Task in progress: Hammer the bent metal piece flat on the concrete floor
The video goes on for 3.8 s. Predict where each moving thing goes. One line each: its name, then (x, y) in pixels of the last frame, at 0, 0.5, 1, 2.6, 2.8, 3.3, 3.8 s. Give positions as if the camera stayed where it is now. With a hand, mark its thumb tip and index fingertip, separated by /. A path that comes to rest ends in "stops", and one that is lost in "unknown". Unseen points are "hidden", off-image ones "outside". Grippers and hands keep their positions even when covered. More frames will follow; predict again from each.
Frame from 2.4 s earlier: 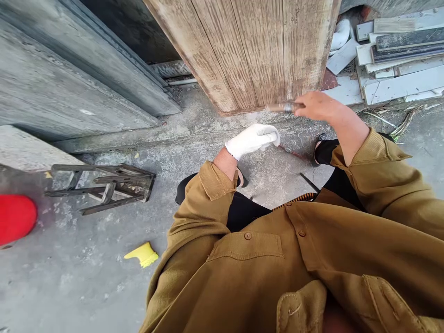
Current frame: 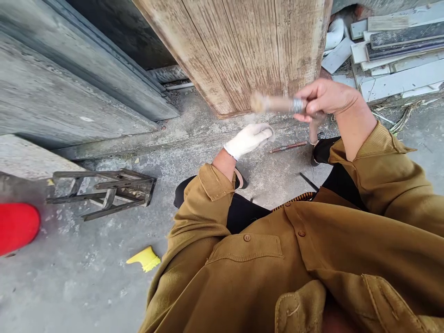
wooden-handled hammer with wire wrap: (298, 106) (290, 109) (283, 110) (291, 144) (292, 122) (294, 170) (288, 121)
small bent metal piece: (270, 134) (273, 142) (266, 133) (273, 158) (280, 164) (273, 160) (280, 166)
left hand: (276, 133)/(272, 141) (277, 141)/(274, 149) (272, 129)/(268, 139) (276, 155)/(274, 164) (282, 161)/(280, 167) (274, 161)/(272, 164) (283, 162)/(280, 168)

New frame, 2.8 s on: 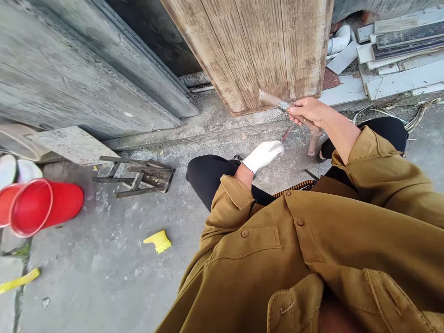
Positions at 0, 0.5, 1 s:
wooden-handled hammer with wire wrap: (291, 110) (294, 159) (289, 112)
right hand: (282, 111)/(290, 116) (300, 156)/(301, 157) (290, 118)/(295, 119)

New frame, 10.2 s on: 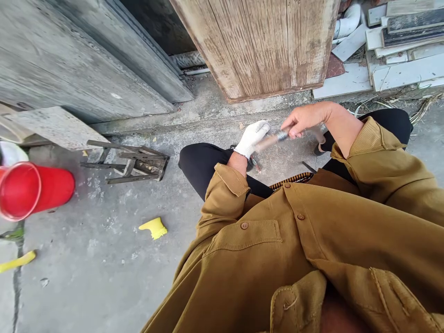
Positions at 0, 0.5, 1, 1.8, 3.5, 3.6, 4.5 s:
wooden-handled hammer with wire wrap: (284, 135) (286, 112) (286, 125) (286, 137) (285, 136) (284, 121) (286, 125)
small bent metal piece: (268, 130) (275, 137) (269, 139) (271, 134) (273, 134) (269, 138) (270, 141)
left hand: (270, 126)/(268, 133) (277, 134)/(276, 140) (279, 129)/(274, 134) (275, 130)/(273, 133) (276, 132)/(273, 136) (275, 130)/(273, 136) (281, 131)/(276, 135)
right hand: (286, 138)/(291, 138) (286, 120)/(290, 120) (286, 130)/(292, 130) (290, 140)/(293, 140) (289, 142)/(291, 140) (284, 132)/(287, 132) (288, 132)/(289, 130)

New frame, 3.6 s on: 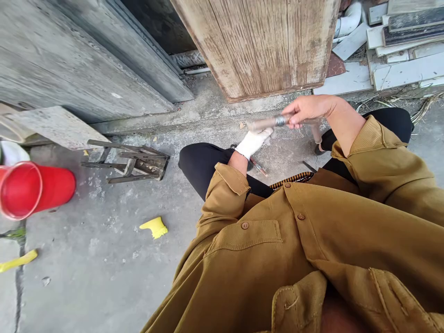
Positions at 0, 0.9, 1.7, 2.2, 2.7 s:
wooden-handled hammer with wire wrap: (284, 120) (285, 125) (288, 147) (285, 112) (285, 106)
small bent metal piece: (268, 138) (270, 140) (270, 138) (277, 141) (271, 137)
left hand: (275, 130)/(273, 136) (280, 130)/(275, 135) (277, 131)/(272, 137) (282, 137)/(280, 142) (279, 129)/(275, 138)
right hand: (284, 131)/(287, 131) (287, 132)/(289, 130) (294, 136)/(297, 137) (290, 119)/(292, 118) (286, 120)/(290, 118)

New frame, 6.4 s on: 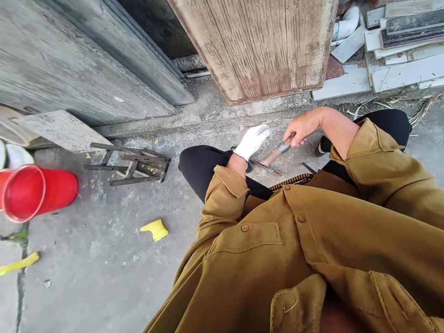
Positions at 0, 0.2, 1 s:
wooden-handled hammer with wire wrap: (284, 146) (279, 115) (283, 115)
right hand: (294, 148)/(294, 149) (280, 123)/(283, 123) (285, 124)/(287, 122)

